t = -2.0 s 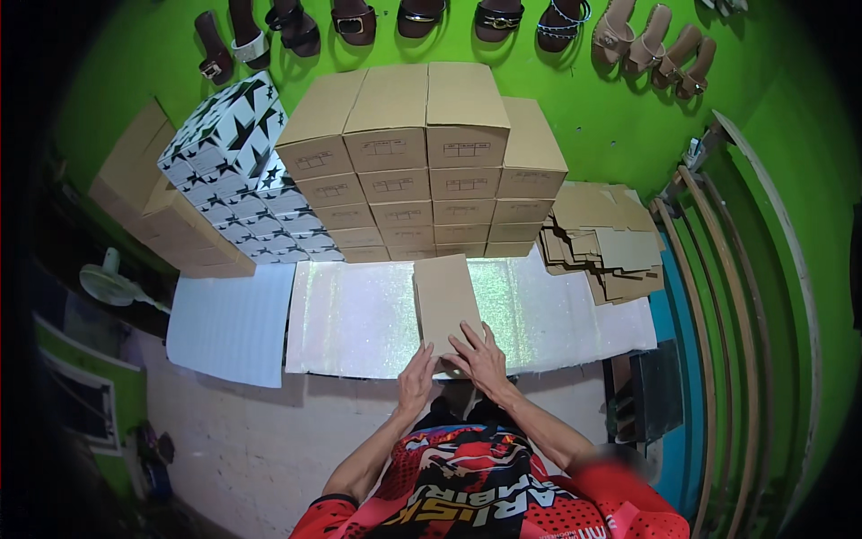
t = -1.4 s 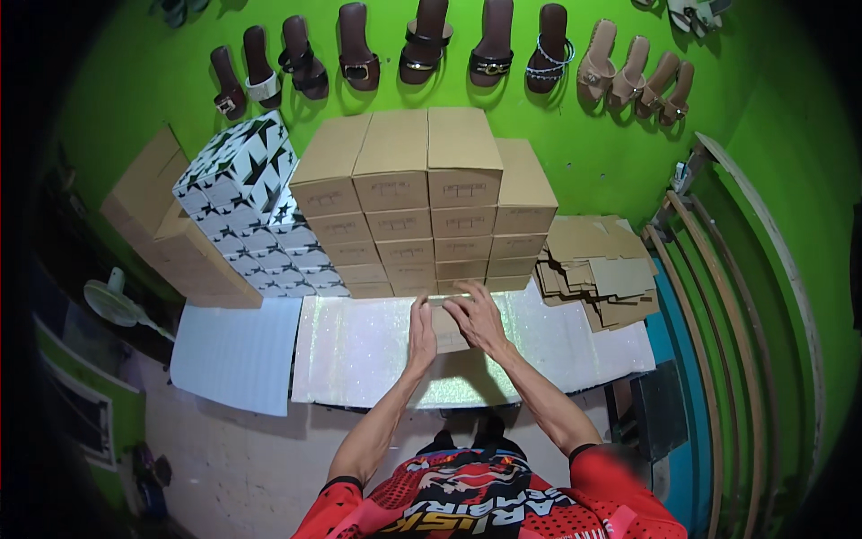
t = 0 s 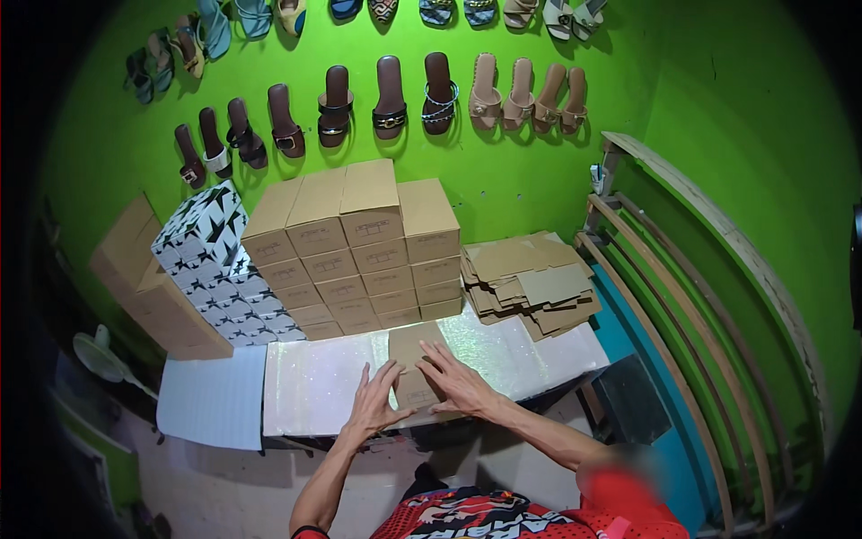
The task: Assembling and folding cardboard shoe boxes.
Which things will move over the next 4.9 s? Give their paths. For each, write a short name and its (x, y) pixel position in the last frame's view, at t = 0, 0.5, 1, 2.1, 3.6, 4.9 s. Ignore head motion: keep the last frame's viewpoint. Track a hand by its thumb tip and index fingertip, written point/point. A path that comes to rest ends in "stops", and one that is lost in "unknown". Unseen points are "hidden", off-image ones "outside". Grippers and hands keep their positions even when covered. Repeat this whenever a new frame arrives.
assembled brown cardboard shoe box: (419, 364) (500, 302) (458, 221) (428, 180) (426, 189) (426, 189)
foldable brown cardboard shoe box blank: (533, 267) (533, 267) (533, 267) (533, 267) (520, 316) (517, 379)
left hand: (414, 412)/(402, 366) (486, 387)/(488, 357) (446, 298)/(443, 255) (397, 227)/(405, 200) (485, 344)/(476, 319) (460, 377)/(450, 358)
right hand: (435, 406)/(420, 363) (511, 377)/(506, 356) (467, 281)/(462, 256) (420, 221)/(422, 192) (512, 333)/(520, 310) (495, 365)/(501, 343)

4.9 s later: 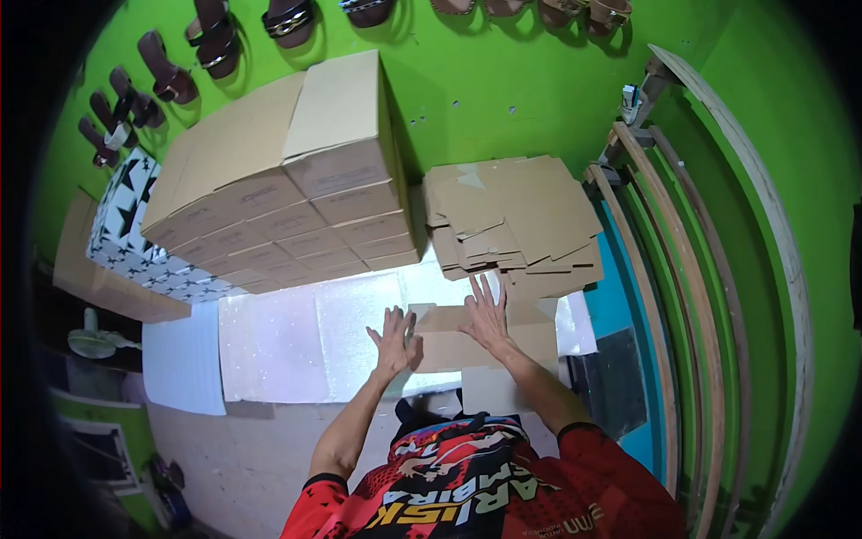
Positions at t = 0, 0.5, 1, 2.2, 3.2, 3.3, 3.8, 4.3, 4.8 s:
foldable brown cardboard shoe box blank: (485, 345) (408, 366) (357, 347) (324, 356) (313, 366) (315, 371) (311, 367) (310, 368) (319, 368)
left hand: (416, 340)/(407, 313) (371, 387)/(362, 365) (400, 403)/(376, 368) (299, 374)/(299, 353) (267, 352)/(259, 332) (274, 351)/(266, 331) unknown
right hand: (460, 327)/(469, 301) (405, 317)/(421, 310) (418, 347)/(426, 347) (373, 393)/(343, 348) (349, 380)/(352, 372) (341, 378)/(344, 362) (335, 372)/(336, 342) (336, 359)/(335, 325) (339, 362)/(336, 326)

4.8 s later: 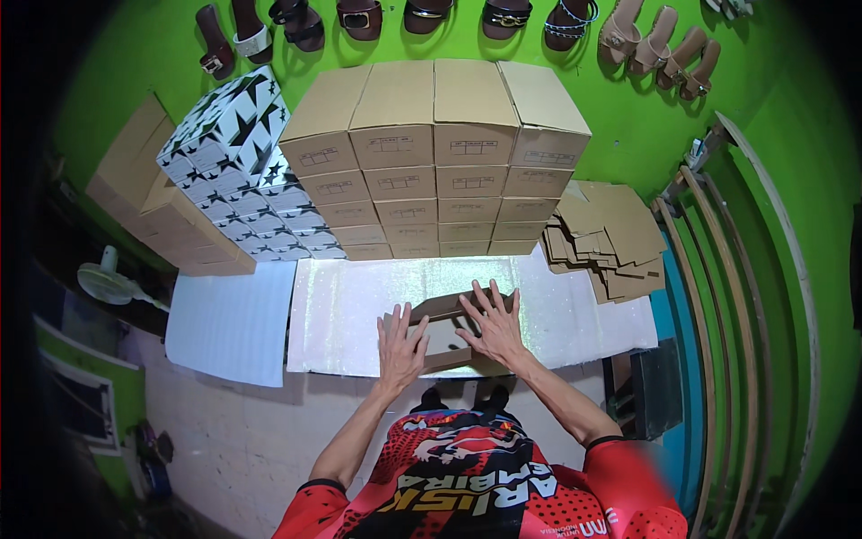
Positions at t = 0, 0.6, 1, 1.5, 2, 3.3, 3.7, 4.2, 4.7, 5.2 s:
foldable brown cardboard shoe box blank: (451, 333) (446, 331) (450, 324) (460, 341) (460, 369) (469, 343) (464, 343) (466, 346) (462, 342) (466, 337)
left hand: (426, 339)/(425, 318) (427, 321)/(424, 297) (424, 323)/(423, 299) (421, 328)/(434, 307) (438, 347)/(426, 335) (431, 327)/(424, 300) (458, 366)/(455, 339) (425, 346)/(409, 319) (404, 334)/(405, 318) (436, 348)/(429, 326)
right hand: (458, 333)/(462, 297) (464, 376)/(464, 348) (463, 311)/(478, 282) (480, 339)/(506, 307) (501, 338)/(502, 333) (438, 378)/(445, 351) (471, 364)/(481, 349) (454, 403)/(452, 366) (470, 384)/(452, 359) (444, 360)/(452, 327)

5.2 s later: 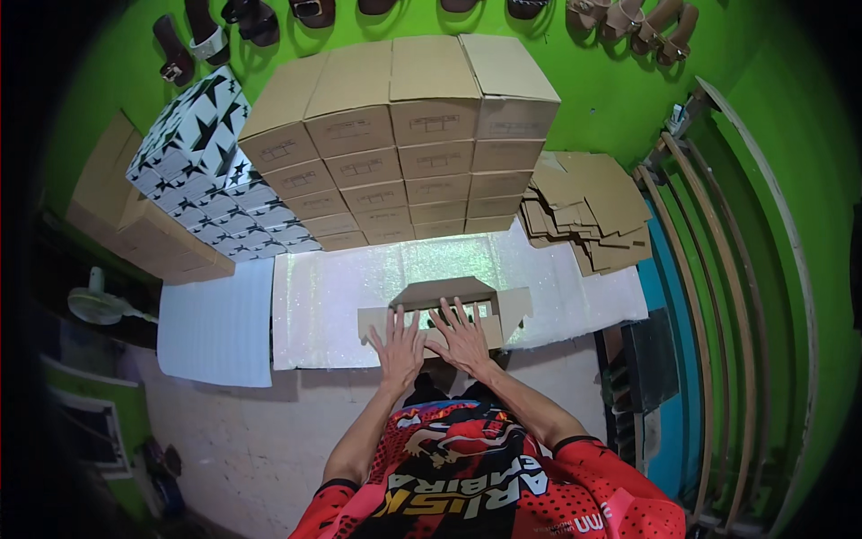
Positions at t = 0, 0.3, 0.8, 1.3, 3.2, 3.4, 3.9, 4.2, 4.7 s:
left hand: (416, 333)/(407, 311) (422, 337)/(412, 313) (394, 336)/(367, 322) (422, 356)/(397, 326) (437, 364)/(415, 317) (436, 364)/(416, 313) (432, 365)/(424, 330) stops
right hand: (425, 345)/(431, 310) (452, 354)/(460, 318) (427, 360)/(423, 329) (429, 360)/(429, 325) (440, 356)/(444, 323) (442, 362)/(446, 327) (438, 357)/(443, 311) (461, 357)/(466, 316) (463, 331)/(474, 291)

